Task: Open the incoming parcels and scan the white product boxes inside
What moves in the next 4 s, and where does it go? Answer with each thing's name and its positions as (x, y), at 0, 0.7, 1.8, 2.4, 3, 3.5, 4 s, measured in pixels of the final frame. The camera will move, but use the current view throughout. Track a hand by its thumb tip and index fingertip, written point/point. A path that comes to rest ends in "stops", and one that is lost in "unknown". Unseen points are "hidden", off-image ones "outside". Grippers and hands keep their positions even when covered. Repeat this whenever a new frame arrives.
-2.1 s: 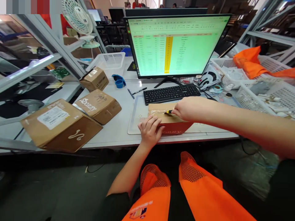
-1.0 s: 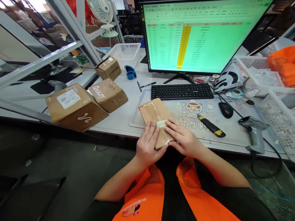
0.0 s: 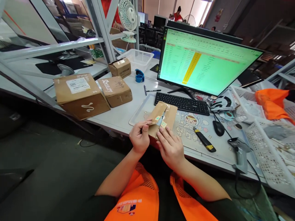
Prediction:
small cardboard parcel: (161, 121) (166, 126) (163, 125) (162, 124) (162, 124) hidden hidden
white product box with logo: hidden (165, 119) (165, 124) (163, 123) (159, 124) (186, 82) (206, 114)
left hand: (146, 123)/(150, 123) (143, 111)/(145, 116) (151, 99)/(149, 104) (142, 131)/(132, 131) (141, 136)/(131, 117) unknown
right hand: (159, 141)/(156, 131) (176, 144)/(176, 137) (175, 125)/(184, 124) (191, 117)/(192, 107) (168, 127)/(162, 118) (208, 93)/(200, 82) (217, 121)/(202, 119)

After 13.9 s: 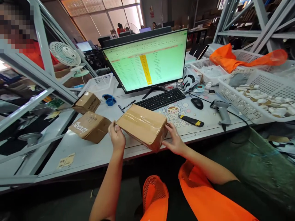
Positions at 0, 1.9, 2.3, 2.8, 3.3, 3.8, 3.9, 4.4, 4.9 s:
black and yellow utility knife: (191, 121) (200, 131) (183, 143) (155, 148) (166, 129) (176, 123) (163, 123) (135, 126) (162, 114)
large Sbeauty cardboard parcel: (142, 126) (117, 141) (129, 133) (130, 132) (130, 133) (138, 129) (144, 127) (147, 125) (151, 124)
right hand: (165, 140)/(166, 124) (204, 134)/(202, 128) (188, 145)/(183, 138) (165, 151)/(161, 142) (172, 133)/(170, 126) (187, 125)/(180, 120) (176, 125)/(169, 121) (149, 124)/(148, 123) (175, 114)/(175, 110)

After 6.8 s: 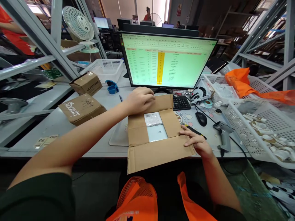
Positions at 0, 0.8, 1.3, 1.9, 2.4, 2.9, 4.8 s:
white sachet: (153, 118) (158, 118) (162, 117) (160, 118) (163, 117) (187, 97) hidden
bubble wrap pouch: hidden (139, 124) (139, 124) (139, 124) (139, 124) (139, 124) (92, 172)
left hand: (153, 103)/(154, 104) (118, 131)/(120, 127) (153, 125)/(147, 120) (148, 115)/(146, 114) (150, 113)/(153, 114) (171, 86)/(166, 93) (101, 169)/(93, 162)
right hand: (192, 144)/(185, 146) (194, 123)/(192, 124) (191, 127)/(187, 125) (192, 124)/(188, 123) (187, 121)/(183, 118) (195, 118)/(188, 107) (180, 131)/(180, 131)

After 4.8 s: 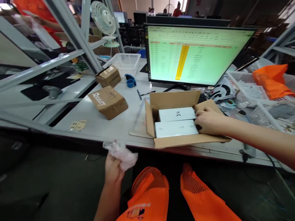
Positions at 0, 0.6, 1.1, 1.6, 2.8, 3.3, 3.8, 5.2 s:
bubble wrap pouch: (121, 154) (140, 173) (184, 198) (191, 172) (187, 188) (182, 182) (188, 180) (211, 143)
small white bottle: hidden hidden (212, 197) (205, 197) (204, 181) (179, 174) (185, 175) (211, 143)
left hand: (127, 153)/(119, 147) (140, 164)/(142, 160) (172, 180)/(170, 180) (180, 165)/(176, 159) (190, 167)/(182, 173) (181, 164)/(181, 166) (180, 164)/(180, 169) (156, 121)/(153, 119)

